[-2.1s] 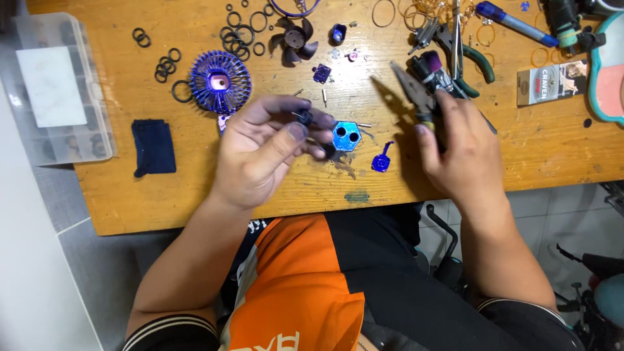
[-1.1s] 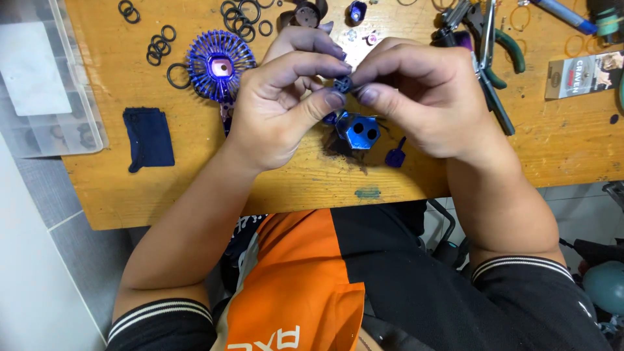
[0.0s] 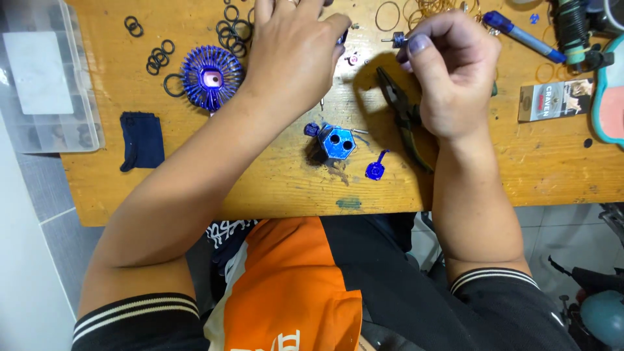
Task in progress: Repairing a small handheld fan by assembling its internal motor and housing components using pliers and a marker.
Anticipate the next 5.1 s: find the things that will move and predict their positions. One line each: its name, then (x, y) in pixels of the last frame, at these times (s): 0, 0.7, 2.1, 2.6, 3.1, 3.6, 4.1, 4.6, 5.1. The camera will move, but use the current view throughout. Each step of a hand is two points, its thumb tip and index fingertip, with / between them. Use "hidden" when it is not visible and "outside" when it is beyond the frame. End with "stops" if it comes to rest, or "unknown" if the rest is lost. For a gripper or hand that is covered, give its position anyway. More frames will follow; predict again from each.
small motor rotor with shaft: (398, 40) (354, 103) hidden (358, 94) stops
purple motor housing: (342, 37) (339, 33) (363, 69) (386, 43) (362, 84) (338, 90) (323, 90) stops
left hand: (340, 51)/(340, 30) (336, 47)/(339, 20) (368, 75)/(376, 41) (347, 85)/(353, 65) (365, 97)/(366, 58) (338, 99)/(337, 80) (328, 104)/(326, 72) (328, 98)/(338, 72) (327, 98)/(337, 75)
right hand: (413, 35)/(413, 44) (365, 102)/(366, 91) (382, 49)/(384, 49) (396, 35)/(396, 39) (377, 73)/(382, 69) (368, 79)/(368, 79) (461, 63)/(457, 67) (461, 137)/(459, 135) (535, 102)/(530, 99)

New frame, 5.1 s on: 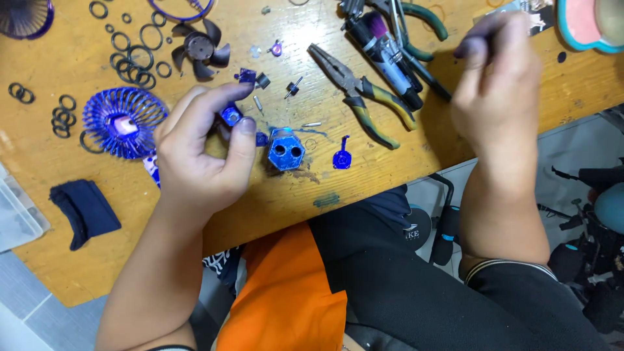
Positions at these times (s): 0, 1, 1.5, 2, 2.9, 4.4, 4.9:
purple motor housing: (230, 115) (219, 110) hidden hidden hidden hidden hidden
slim black pen-like tool: (427, 77) (427, 77) (386, 116) (262, 185) (285, 148) (288, 160) (267, 171)
left hand: (244, 119)/(246, 89) (236, 113)/(234, 90) (239, 140)/(272, 125) (254, 179)/(252, 188) (278, 174)/(263, 189) (286, 183)/(275, 178) (251, 204)/(263, 173)
right hand: (482, 43)/(475, 41) (455, 57)/(460, 57) (428, 88)/(432, 89) (307, 127)/(318, 119) (300, 117)/(299, 112) (295, 163)/(300, 146) (268, 187)/(272, 154)

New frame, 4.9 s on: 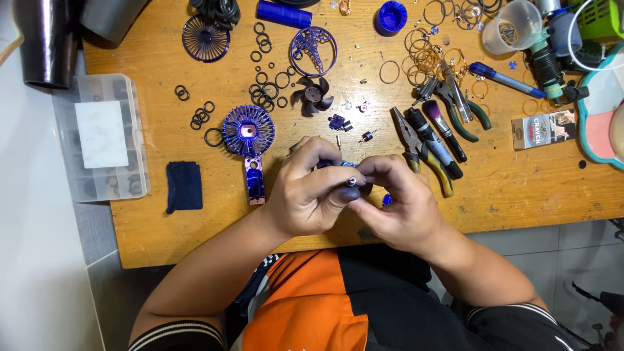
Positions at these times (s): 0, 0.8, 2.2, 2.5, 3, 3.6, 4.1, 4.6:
purple motor housing: hidden (346, 146) (361, 172) (367, 188) (365, 185) (364, 181) (363, 175) (363, 183)
slim black pen-like tool: (354, 181) (401, 174) (394, 186) (396, 194) (395, 199) (389, 191) stops
left hand: (354, 193)/(359, 178) (349, 154)/(352, 130) (368, 188)/(369, 158) (370, 203)/(375, 173) (364, 195)/(376, 168) (365, 191)/(371, 162) (362, 190)/(369, 160) (369, 198)/(366, 171)
right hand: (348, 195)/(361, 170) (405, 179)/(403, 170) (398, 193)/(400, 179) (397, 202)/(397, 184) (398, 207)/(396, 197) (392, 200)/(389, 190) (398, 199)/(390, 193) (386, 204)/(388, 190)

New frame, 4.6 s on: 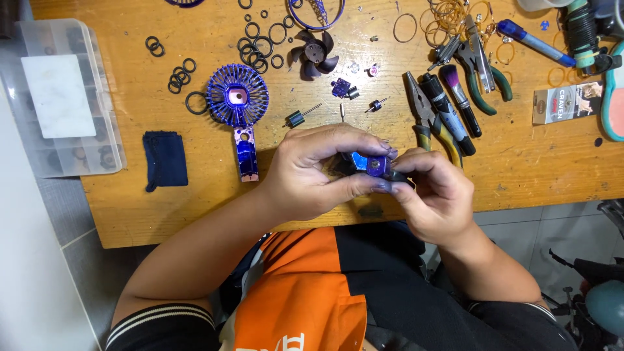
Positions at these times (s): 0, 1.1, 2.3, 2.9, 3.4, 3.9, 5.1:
small motor rotor with shaft: (375, 105) (375, 105) hidden (379, 107) (386, 114) (382, 115) hidden
purple motor housing: (376, 166) (348, 119) (328, 91) (357, 101) (365, 109) (369, 116) (368, 136)
slim black pen-like tool: (398, 176) (441, 131) (422, 131) stops
left hand: (382, 183)/(380, 151) (348, 128)/(345, 104) (314, 84)/(337, 73) (344, 109)/(354, 89) (352, 116)/(363, 92) (364, 129)/(367, 101) (378, 145)/(367, 114)
right hand: (396, 186)/(398, 169) (437, 140)/(423, 140) (378, 113)/(372, 98) (390, 115)/(393, 105) (400, 117)/(431, 100) (388, 125)/(424, 100) (384, 128)/(391, 96)

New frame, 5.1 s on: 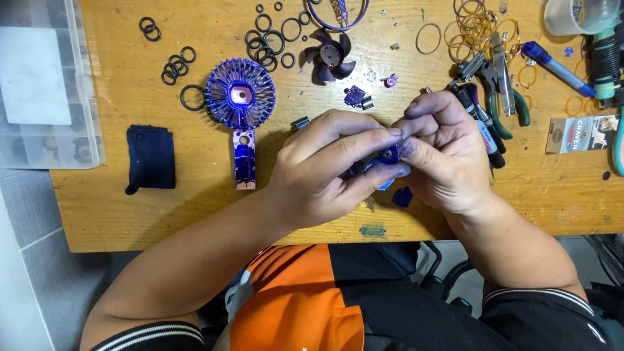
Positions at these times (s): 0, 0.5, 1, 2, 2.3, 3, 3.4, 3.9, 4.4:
purple motor housing: (388, 154) (390, 153) (395, 138) (391, 135) (393, 138) (395, 138) (393, 139) (394, 144) (382, 132)
left hand: (401, 166)/(395, 132) (401, 166)/(395, 132) (393, 154)/(394, 120) (391, 150)/(390, 120) (393, 153)/(392, 122) (397, 153)/(393, 121) (394, 153)/(393, 123) (400, 157)/(397, 127) (389, 150)/(379, 113)
right hand: (404, 146)/(414, 112) (405, 146)/(415, 112) (413, 144)/(448, 122) (417, 135)/(418, 128) (417, 139)/(418, 132) (413, 141)/(417, 130) (411, 136)/(413, 134) (409, 142)/(406, 136) (409, 142)/(406, 128)

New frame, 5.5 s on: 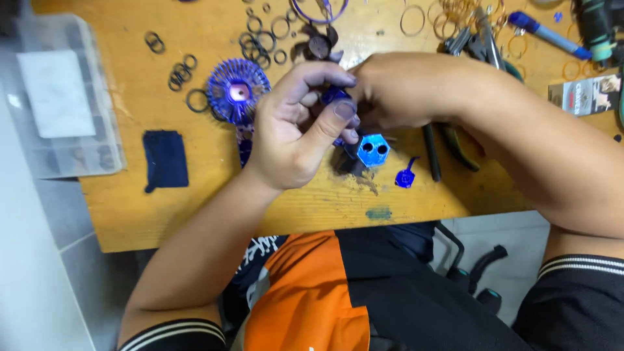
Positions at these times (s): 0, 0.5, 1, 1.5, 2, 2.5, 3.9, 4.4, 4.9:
purple motor housing: (336, 98) (334, 88) (371, 120) (358, 121) (364, 115) (375, 114) (379, 117) (381, 120) (387, 101)
purple motor end cap: hidden hidden (392, 95) (393, 102) (413, 95) (403, 107) (398, 116) (396, 120) (412, 98)
left hand: (350, 106)/(348, 82) (336, 91)/(341, 69) (381, 134)/(384, 99) (366, 137)/(367, 105) (376, 137)/(364, 101) (379, 132)/(380, 91) (372, 130)/(387, 100) (371, 129)/(390, 104) (369, 125)/(385, 81)
right hand: (360, 130)/(354, 140) (364, 128)/(369, 133) (392, 110)/(388, 81) (392, 123)/(384, 92) (414, 110)/(408, 95) (394, 129)/(406, 97) (386, 132)/(398, 104) (384, 138)/(396, 108) (392, 115)/(404, 88)

